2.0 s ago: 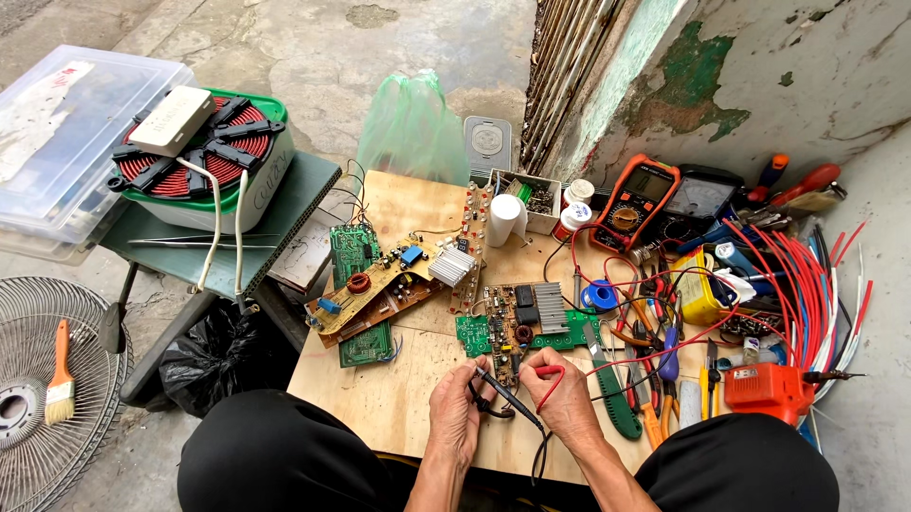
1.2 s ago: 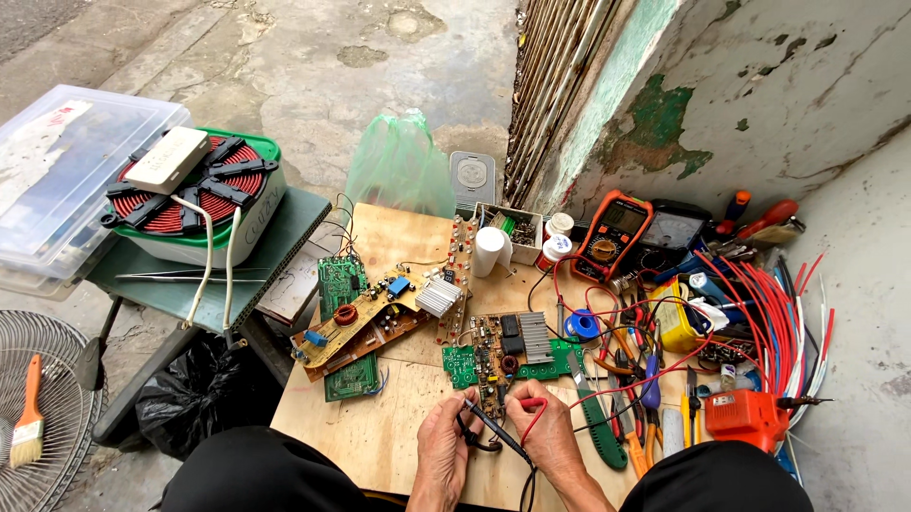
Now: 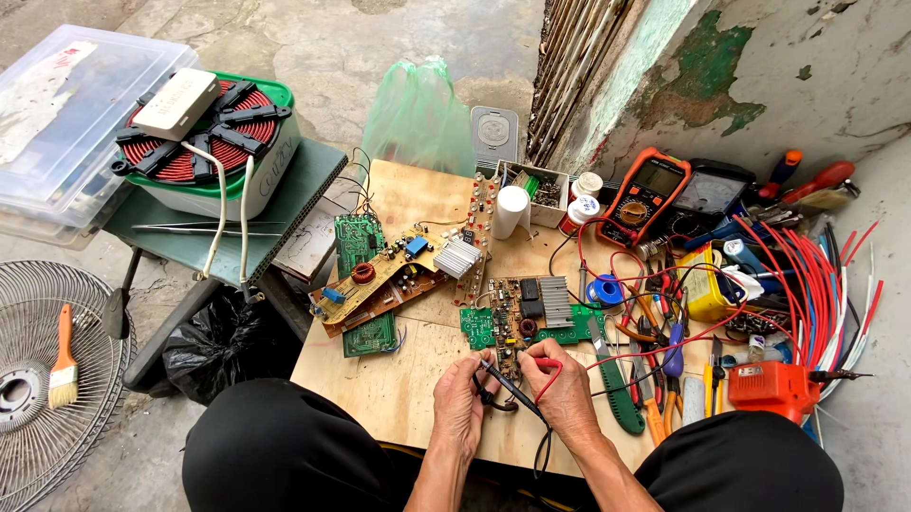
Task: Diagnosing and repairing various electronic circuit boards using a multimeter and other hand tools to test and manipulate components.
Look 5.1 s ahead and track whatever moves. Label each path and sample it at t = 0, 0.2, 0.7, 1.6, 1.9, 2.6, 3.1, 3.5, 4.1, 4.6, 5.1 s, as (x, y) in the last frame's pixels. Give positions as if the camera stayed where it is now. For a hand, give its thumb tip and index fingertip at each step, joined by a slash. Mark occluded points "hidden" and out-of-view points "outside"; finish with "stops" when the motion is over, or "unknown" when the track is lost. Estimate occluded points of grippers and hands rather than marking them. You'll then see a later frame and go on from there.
black multimeter probe: (512, 390) (512, 391) (510, 389) (508, 387) (508, 387) (510, 391) (511, 382) (539, 340) (517, 350) (462, 350) (491, 356)
red multimeter probe: (547, 363) (543, 365) (542, 364) (545, 366) (542, 365) (540, 368) (545, 382) (556, 364) (539, 387) (578, 375) (584, 389)
left hand: (477, 355)/(479, 355) (477, 355)/(480, 353) (478, 354)/(483, 352) (478, 354)/(481, 354) (478, 355)/(481, 354) (478, 354)/(482, 355) (475, 347)/(482, 348) (451, 345)/(428, 330) (509, 348)/(510, 331) (493, 350)/(490, 349) (519, 352)/(520, 355)
right hand: (523, 357)/(528, 369) (522, 357)/(527, 368) (522, 357)/(530, 371) (520, 355)/(527, 368) (519, 357)/(527, 368) (518, 357)/(527, 369) (519, 362)/(518, 376) (542, 356)/(542, 343) (525, 360)/(518, 337) (557, 356)/(544, 355) (560, 370)/(559, 367)

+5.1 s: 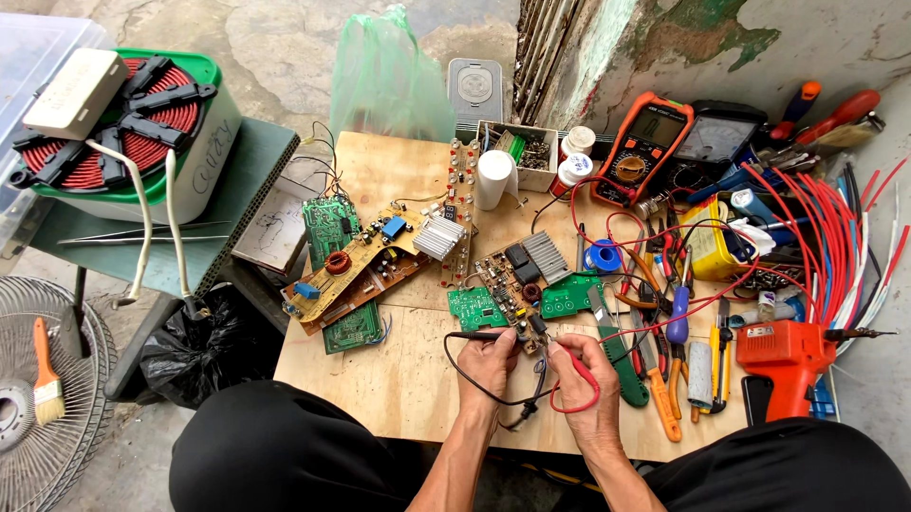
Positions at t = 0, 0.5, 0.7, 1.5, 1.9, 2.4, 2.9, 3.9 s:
black multimeter probe: (481, 336) (491, 328) (496, 329) (508, 325) (508, 324) (505, 322) stops
red multimeter probe: (579, 367) (573, 366) (575, 369) (570, 371) (571, 371) (569, 368) (558, 366) (558, 367)

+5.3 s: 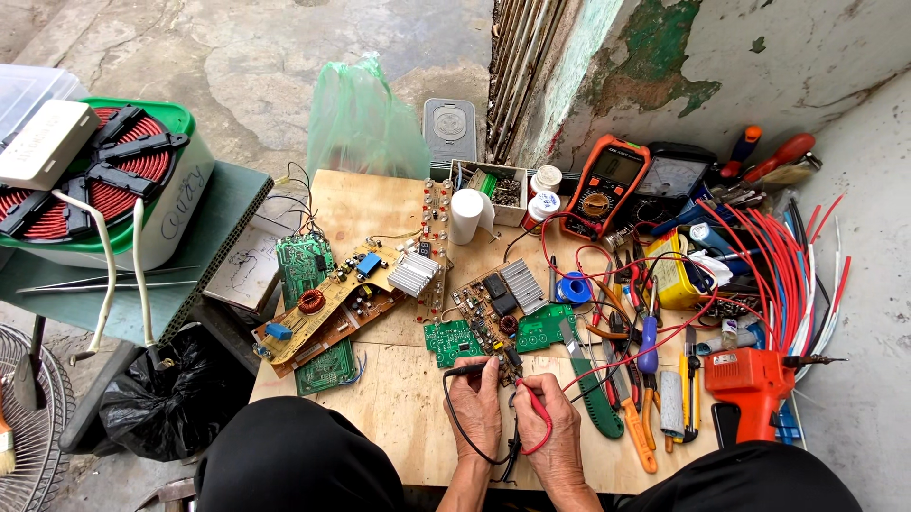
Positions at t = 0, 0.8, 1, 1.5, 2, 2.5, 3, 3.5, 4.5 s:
black multimeter probe: (468, 368) (468, 371) (462, 372) (448, 378) (398, 352) stops
red multimeter probe: (537, 404) (542, 409) (544, 414) (611, 383) (580, 336) stops
left hand: (492, 360)/(492, 365) (491, 363)/(492, 366) (485, 362)/(486, 365) (443, 377)/(441, 348) (500, 369)/(504, 375) (482, 357)/(485, 366) (489, 388)/(463, 363) (501, 417)/(509, 427) (440, 427)/(436, 425)
right hand: (522, 393)/(524, 387) (524, 397)/(525, 388) (521, 396)/(524, 385) (576, 371)/(562, 351) (523, 385)/(547, 400) (585, 379)/(583, 383) (498, 380)/(498, 397) (502, 370)/(497, 384) (504, 374)/(500, 377)

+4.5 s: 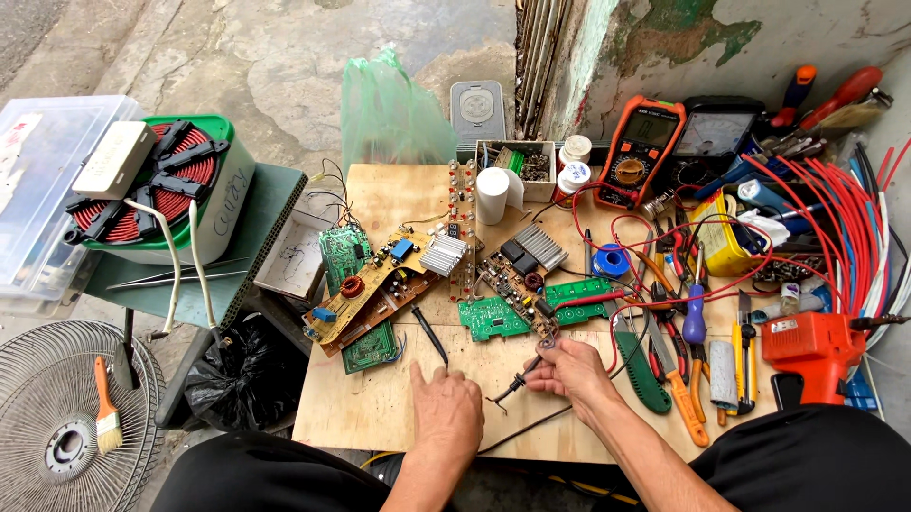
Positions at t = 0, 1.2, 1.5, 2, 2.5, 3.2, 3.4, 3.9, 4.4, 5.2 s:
brown circuit board with heatsink and power cord: (522, 276) (524, 283) (523, 283) (531, 282) (586, 269) (608, 255) (623, 244) (605, 224) (583, 215) (598, 230)
long green and yellow display circuit board: (537, 310) (537, 310) (537, 310) (537, 310) (537, 310) (529, 249) (544, 237) (438, 258) (422, 249) (445, 178)
left hand: (477, 402)/(473, 400) (531, 336)/(534, 344) (524, 337)/(526, 347) (536, 332)/(536, 334) (564, 337)/(577, 329) (552, 273)/(524, 280) (551, 251)/(542, 241) (463, 216)/(448, 242) (446, 214)/(443, 205) (454, 199)/(452, 199)
right hand: (539, 350)/(535, 353) (540, 341)/(540, 347) (546, 340)/(540, 348) (572, 319)/(558, 326) (624, 229)/(617, 221) (653, 201)/(650, 196) (682, 198)/(682, 194) (664, 175)/(659, 150) (629, 174)/(636, 145) (651, 188)/(648, 174)

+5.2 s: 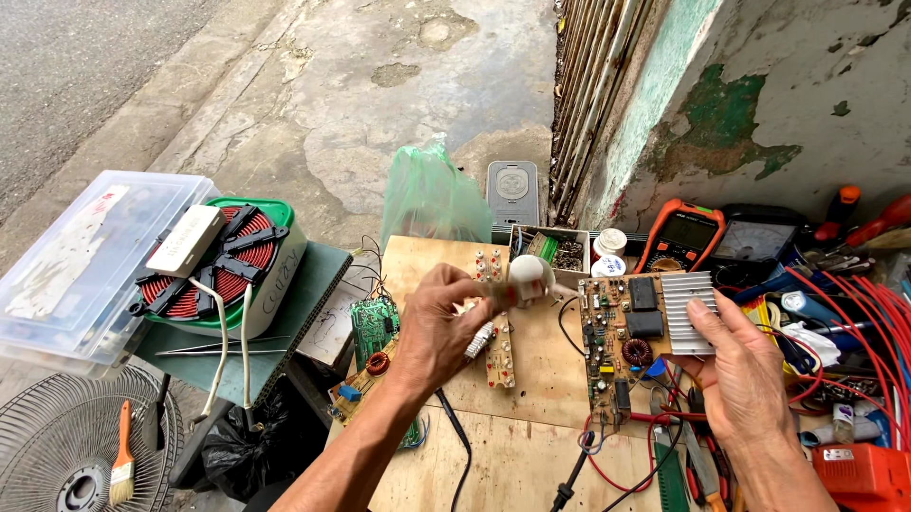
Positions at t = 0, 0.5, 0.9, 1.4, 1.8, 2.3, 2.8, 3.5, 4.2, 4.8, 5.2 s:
brown circuit board with heatsink and power cord: (635, 336) (611, 355) (619, 346) (640, 342) (628, 345) (635, 342) (646, 339) (623, 356) (632, 348) (641, 350) (616, 355)
long green and yellow display circuit board: (491, 296) (486, 282) (500, 283) (488, 266) (492, 273) (492, 279) (494, 274) (492, 273) (492, 284) (504, 288) (476, 302)
left hand: (494, 302)/(491, 301) (459, 268)/(481, 294) (516, 318)/(516, 294) (506, 320)/(502, 285) (496, 318)/(505, 297) (519, 322)/(532, 286) (536, 333)/(531, 320) (536, 338)/(535, 298) (530, 339)/(525, 323) (533, 361)/(533, 343) (512, 344)/(504, 349)
right hand: (692, 306)/(688, 288) (662, 318)/(652, 298) (674, 310)/(665, 289) (695, 311)/(691, 295) (676, 310)/(670, 296) (684, 306)/(678, 290) (707, 303)/(696, 280) (664, 314)/(659, 300) (686, 308)/(684, 292) (695, 304)/(709, 285) (671, 314)/(665, 302)

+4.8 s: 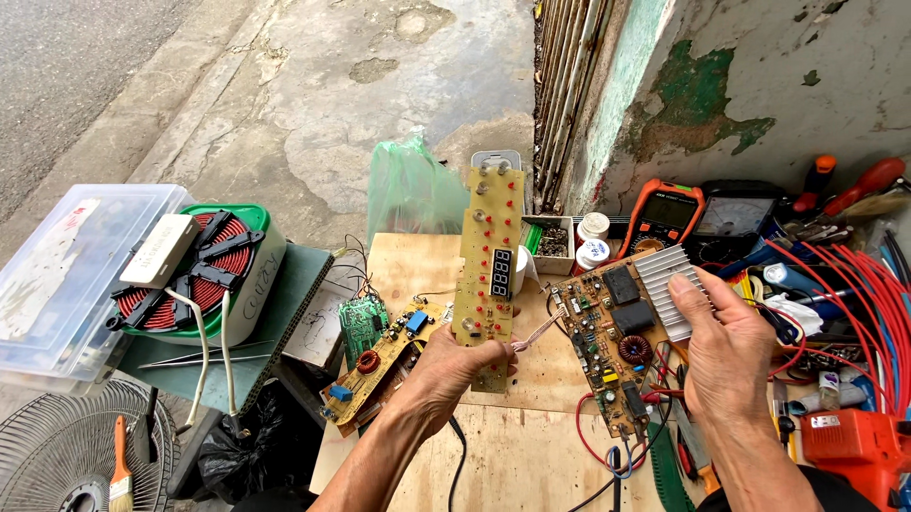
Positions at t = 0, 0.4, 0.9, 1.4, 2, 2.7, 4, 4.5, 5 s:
brown circuit board with heatsink and power cord: (625, 330) (602, 337) (555, 358) (543, 357) (539, 358) (541, 361) (526, 366) stops
long green and yellow display circuit board: (487, 277) (460, 293) (436, 319) (424, 317) stops
left hand: (517, 347)/(518, 329) (496, 332)/(490, 337) (458, 332)/(422, 338) (507, 415)/(526, 408) (502, 425)/(510, 401) (502, 419)/(515, 405) (488, 424)/(494, 398) (496, 393)/(492, 382) (497, 393)/(491, 386)
right hand: (674, 282)/(689, 262) (652, 292)/(647, 281) (602, 320)/(598, 312) (595, 320)/(585, 312) (592, 327)/(583, 316) (592, 331)/(586, 323) (579, 340)/(576, 324) (572, 339)/(573, 323) (570, 345)/(568, 326)

